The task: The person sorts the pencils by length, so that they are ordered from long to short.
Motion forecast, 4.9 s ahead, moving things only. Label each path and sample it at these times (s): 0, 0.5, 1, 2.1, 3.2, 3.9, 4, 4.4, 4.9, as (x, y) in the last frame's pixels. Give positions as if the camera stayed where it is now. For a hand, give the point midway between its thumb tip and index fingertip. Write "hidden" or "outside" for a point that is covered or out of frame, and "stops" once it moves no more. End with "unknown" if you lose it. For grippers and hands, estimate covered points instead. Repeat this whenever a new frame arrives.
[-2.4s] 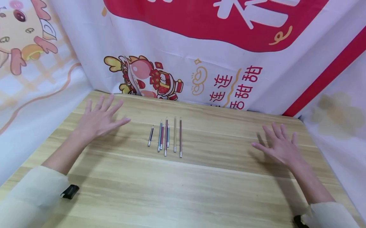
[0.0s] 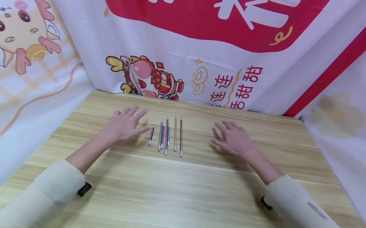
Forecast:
long dark red pencil: (181, 136) (181, 136) (181, 136) (181, 137) (190, 136) (199, 137) (198, 137) (200, 137) (212, 137)
left hand: (145, 118) (152, 119) (157, 124) (165, 133) (165, 133) (165, 131) (165, 131) (165, 128) (166, 128)
right hand: (210, 131) (200, 130) (190, 130) (178, 131) (185, 132) (194, 131) (194, 131) (196, 131) (207, 131)

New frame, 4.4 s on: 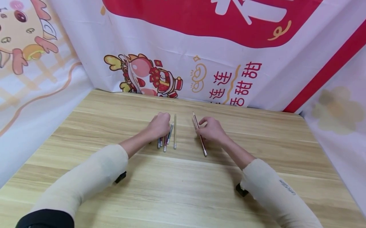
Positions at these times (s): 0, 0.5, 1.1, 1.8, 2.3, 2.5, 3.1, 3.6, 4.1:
long dark red pencil: (200, 134) (211, 135) (221, 136) (231, 138) (235, 139) (237, 140) (245, 142) (252, 143) (253, 143)
long red pencil: (166, 137) (164, 138) (167, 129) (169, 128) (173, 127) (175, 128) (184, 129) (191, 131) (194, 131)
left hand: (164, 127) (165, 126) (167, 123) (172, 120) (174, 120) (177, 121) (185, 123) (192, 125) (194, 126)
right hand: (195, 129) (206, 128) (217, 130) (225, 131) (229, 133) (231, 133) (239, 135) (246, 136) (248, 136)

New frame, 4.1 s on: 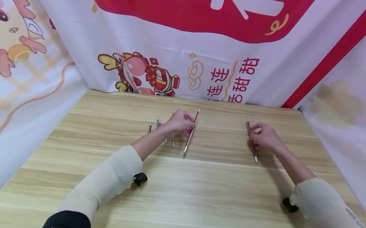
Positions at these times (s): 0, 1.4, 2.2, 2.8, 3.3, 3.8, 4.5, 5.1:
long red pencil: (192, 130) (203, 134) (216, 138) (226, 142) (233, 142) (236, 142) (239, 141) (242, 140)
left hand: (192, 125) (204, 128) (216, 132) (226, 137) (232, 136) (235, 135) (238, 133) (241, 132)

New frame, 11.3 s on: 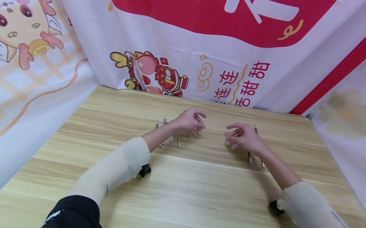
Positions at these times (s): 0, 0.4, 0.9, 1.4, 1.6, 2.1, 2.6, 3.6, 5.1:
yellow pencil: (179, 138) (179, 138) (179, 138) (179, 138) (179, 138) (179, 138) (183, 129) (188, 131) (201, 133)
medium teal pencil: (164, 122) (164, 122) (164, 122) (164, 122) (164, 122) (164, 122) (164, 122) (165, 132) (166, 133)
left hand: (203, 122) (194, 121) (182, 120) (167, 119) (164, 121) (163, 122) (163, 122) (164, 120) (163, 117)
right hand: (225, 133) (214, 132) (203, 128) (190, 127) (185, 127) (179, 124) (178, 124) (179, 127) (190, 125)

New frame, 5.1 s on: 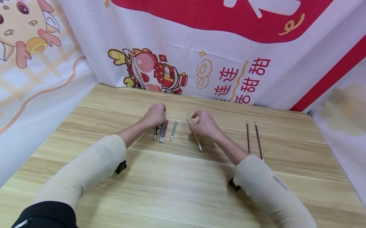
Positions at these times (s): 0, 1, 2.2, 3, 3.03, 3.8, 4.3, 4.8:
yellow pencil: (194, 130) (198, 131) (207, 134) (220, 137) (220, 137) (230, 137) (233, 138) (237, 139)
medium teal pencil: (162, 131) (161, 132) (161, 130) (162, 126) (162, 126) (165, 123) (166, 123) (169, 123)
left hand: (162, 115) (162, 119) (162, 115) (164, 113) (164, 112) (167, 111) (168, 111) (170, 111)
right hand: (189, 123) (192, 123) (202, 126) (215, 129) (215, 129) (224, 128) (228, 128) (232, 130)

